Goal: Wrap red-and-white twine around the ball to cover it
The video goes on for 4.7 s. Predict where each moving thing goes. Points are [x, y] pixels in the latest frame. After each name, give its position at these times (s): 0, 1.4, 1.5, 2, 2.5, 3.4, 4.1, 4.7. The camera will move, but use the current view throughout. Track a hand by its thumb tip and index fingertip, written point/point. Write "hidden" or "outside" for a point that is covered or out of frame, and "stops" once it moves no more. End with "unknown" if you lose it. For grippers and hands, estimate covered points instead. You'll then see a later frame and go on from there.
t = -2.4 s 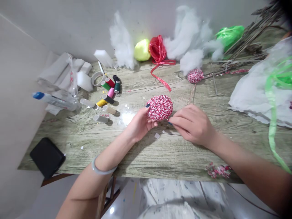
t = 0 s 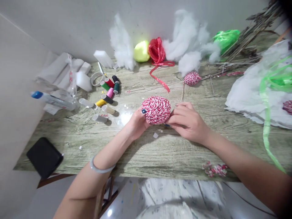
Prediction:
large twine-wrapped ball: [156, 110] [167, 131] [166, 127] [162, 118] [162, 120] [158, 110] [171, 133] [165, 123]
left hand: [148, 111]/[155, 106] [166, 140]/[170, 123] [166, 138]/[170, 119] [163, 128]/[164, 108] [164, 133]/[166, 111] [157, 114]/[155, 104] [162, 143]/[171, 123] [164, 133]/[167, 110]
right hand: [169, 121]/[168, 126] [170, 115]/[174, 120] [172, 115]/[175, 119] [170, 120]/[172, 122] [169, 128]/[169, 129] [171, 125]/[170, 127] [170, 119]/[170, 122] [173, 113]/[173, 116]

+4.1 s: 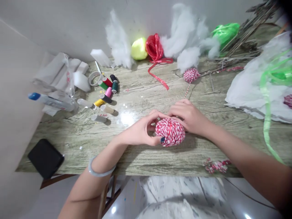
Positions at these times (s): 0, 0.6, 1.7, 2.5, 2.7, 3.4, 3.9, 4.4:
large twine-wrapped ball: [170, 131] [164, 121] [157, 110] [166, 128] [166, 128] [162, 119] [157, 109] [153, 108]
left hand: [162, 142]/[170, 121] [163, 131]/[166, 108] [156, 113]/[154, 102] [160, 138]/[167, 114] [162, 139]/[165, 113] [163, 130]/[164, 109] [158, 116]/[154, 101] [145, 111]/[150, 106]
right hand: [170, 117]/[169, 120] [172, 110]/[173, 114] [170, 120]/[167, 122] [170, 115]/[170, 119] [170, 113]/[170, 117] [174, 117]/[170, 119] [174, 121]/[169, 126] [169, 118]/[168, 123]

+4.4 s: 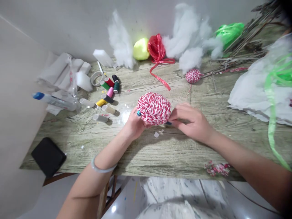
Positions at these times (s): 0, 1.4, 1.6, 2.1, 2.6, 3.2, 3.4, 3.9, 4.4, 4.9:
large twine-wrapped ball: [154, 109] [165, 120] [165, 122] [167, 120] [166, 118] [166, 121] [164, 119] [159, 113] [157, 111] [154, 110]
small red-and-white twine ball: [193, 76] [193, 76] [193, 76] [193, 76] [193, 76] [193, 76] [193, 76] [188, 78] [185, 79] [185, 82]
left hand: [146, 112]/[152, 107] [166, 127]/[166, 105] [171, 139]/[171, 110] [173, 137]/[170, 108] [168, 125]/[167, 109] [170, 135]/[169, 109] [169, 133]/[165, 108] [169, 127]/[153, 107] [157, 112]/[159, 107] [145, 107]/[157, 108]
right hand: [170, 120]/[170, 124] [175, 110]/[173, 111] [175, 111]/[174, 112] [173, 110]/[172, 111] [173, 109]/[173, 110] [180, 110]/[176, 113] [180, 113]/[175, 116] [172, 120]/[168, 122] [168, 125]/[163, 127] [168, 121]/[165, 124]

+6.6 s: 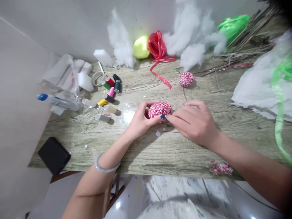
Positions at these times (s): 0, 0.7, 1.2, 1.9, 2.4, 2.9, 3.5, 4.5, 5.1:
large twine-wrapped ball: [160, 112] [159, 109] [157, 109] [162, 117] [164, 118] [164, 117] [161, 114] [159, 113] [158, 111]
left hand: [163, 117]/[157, 105] [154, 107]/[156, 102] [159, 112]/[157, 100] [159, 125]/[162, 108] [167, 130]/[166, 108] [169, 131]/[165, 107] [168, 127]/[163, 104] [168, 125]/[161, 102] [167, 122]/[158, 102]
right hand: [173, 120]/[167, 121] [168, 123]/[164, 127] [170, 123]/[164, 126] [173, 113]/[171, 115] [175, 108]/[174, 111] [175, 109]/[174, 112] [176, 112]/[173, 115] [173, 115]/[170, 118] [173, 118]/[167, 119]

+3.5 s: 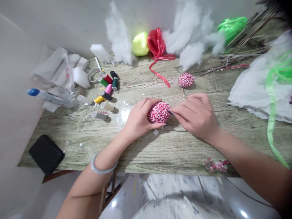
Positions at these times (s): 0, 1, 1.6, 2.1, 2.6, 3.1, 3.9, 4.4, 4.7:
large twine-wrapped ball: [159, 113] [158, 111] [157, 110] [157, 108] [158, 108] [159, 109] [156, 108] [158, 116] [164, 125]
left hand: [166, 125]/[162, 102] [166, 124]/[160, 100] [165, 121]/[157, 101] [163, 117]/[156, 100] [156, 116]/[159, 97] [155, 107]/[159, 100] [157, 110]/[157, 102] [152, 117]/[157, 113] [165, 137]/[164, 117]
right hand: [175, 110]/[172, 114] [172, 114]/[169, 116] [171, 116]/[166, 118] [170, 119]/[165, 121] [169, 120]/[164, 122] [172, 118]/[165, 120] [169, 119]/[163, 123] [170, 115]/[168, 119] [171, 113]/[169, 115]

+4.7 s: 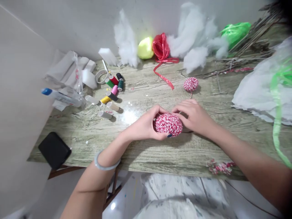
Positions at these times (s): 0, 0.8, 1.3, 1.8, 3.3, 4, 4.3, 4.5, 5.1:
large twine-wrapped ball: [168, 125] [161, 113] [160, 111] [162, 116] [145, 100] [156, 108] [157, 109] [156, 110] [151, 109]
left hand: [169, 136]/[168, 117] [167, 123]/[164, 105] [166, 119]/[161, 103] [162, 111]/[162, 115] [140, 95]/[154, 97] [155, 103]/[168, 110] [157, 104]/[170, 110] [157, 105]/[168, 113] [153, 102]/[171, 103]
right hand: [175, 113]/[173, 116] [176, 112]/[173, 114] [176, 112]/[174, 115] [189, 96]/[188, 97] [191, 96]/[189, 92] [172, 115]/[169, 110] [172, 115]/[170, 115] [170, 119]/[169, 109] [175, 109]/[176, 117]

